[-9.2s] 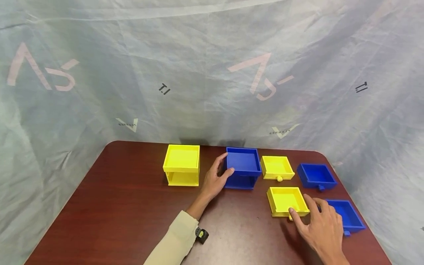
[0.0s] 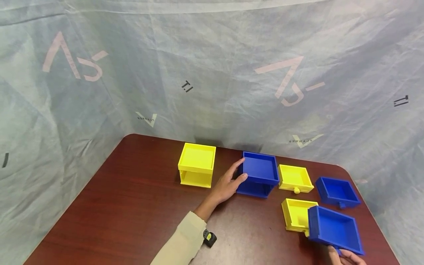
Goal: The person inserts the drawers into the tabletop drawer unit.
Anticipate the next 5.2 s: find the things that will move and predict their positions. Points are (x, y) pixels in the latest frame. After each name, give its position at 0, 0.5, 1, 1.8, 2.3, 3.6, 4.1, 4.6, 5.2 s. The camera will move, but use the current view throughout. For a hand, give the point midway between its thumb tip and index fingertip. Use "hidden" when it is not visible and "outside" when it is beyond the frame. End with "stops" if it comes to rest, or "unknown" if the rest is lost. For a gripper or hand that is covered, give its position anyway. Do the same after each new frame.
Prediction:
blue plastic drawer with knob: (335, 230) (326, 227) (318, 224) (302, 221) hidden (278, 216) (271, 216) (266, 216) (262, 212)
right hand: (341, 250) (332, 248) (325, 248) (308, 241) unknown

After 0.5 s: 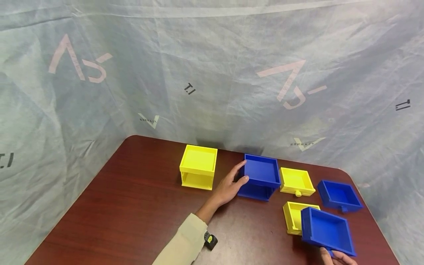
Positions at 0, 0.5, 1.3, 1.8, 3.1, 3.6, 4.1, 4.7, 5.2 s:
blue plastic drawer with knob: (327, 230) (319, 228) (303, 225) hidden (279, 219) (272, 218) (268, 218) (263, 215) (259, 211)
right hand: (334, 252) (327, 252) (309, 244) unknown

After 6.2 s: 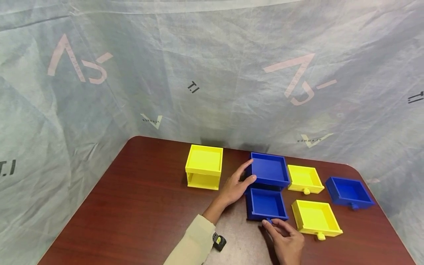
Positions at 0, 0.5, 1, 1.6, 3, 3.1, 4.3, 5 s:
blue plastic drawer with knob: (267, 205) (267, 204) (266, 202) (265, 202) (265, 199) (264, 200) (264, 196) (264, 195)
right hand: (269, 221) (270, 220) (268, 218) (267, 217) (266, 214) (266, 214) (264, 210) (264, 208)

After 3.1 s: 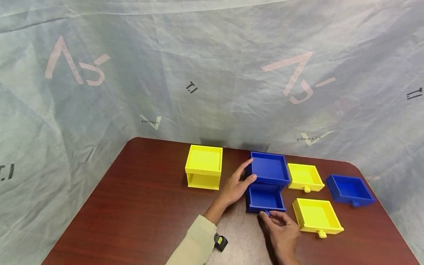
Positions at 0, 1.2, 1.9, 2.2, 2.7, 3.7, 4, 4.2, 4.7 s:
blue plastic drawer with knob: (265, 199) (264, 195) (264, 194) (264, 194) (265, 193) (264, 190) stops
right hand: (267, 213) (265, 209) (265, 207) (265, 206) (265, 206) (264, 201) (264, 200) stops

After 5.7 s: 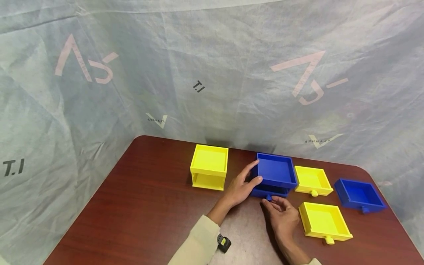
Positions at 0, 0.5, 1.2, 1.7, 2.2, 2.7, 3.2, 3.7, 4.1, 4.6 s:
right hand: (269, 200) (269, 201) (272, 203) (276, 204) (281, 209) (293, 212) (312, 215) (324, 217) (336, 219) (353, 218)

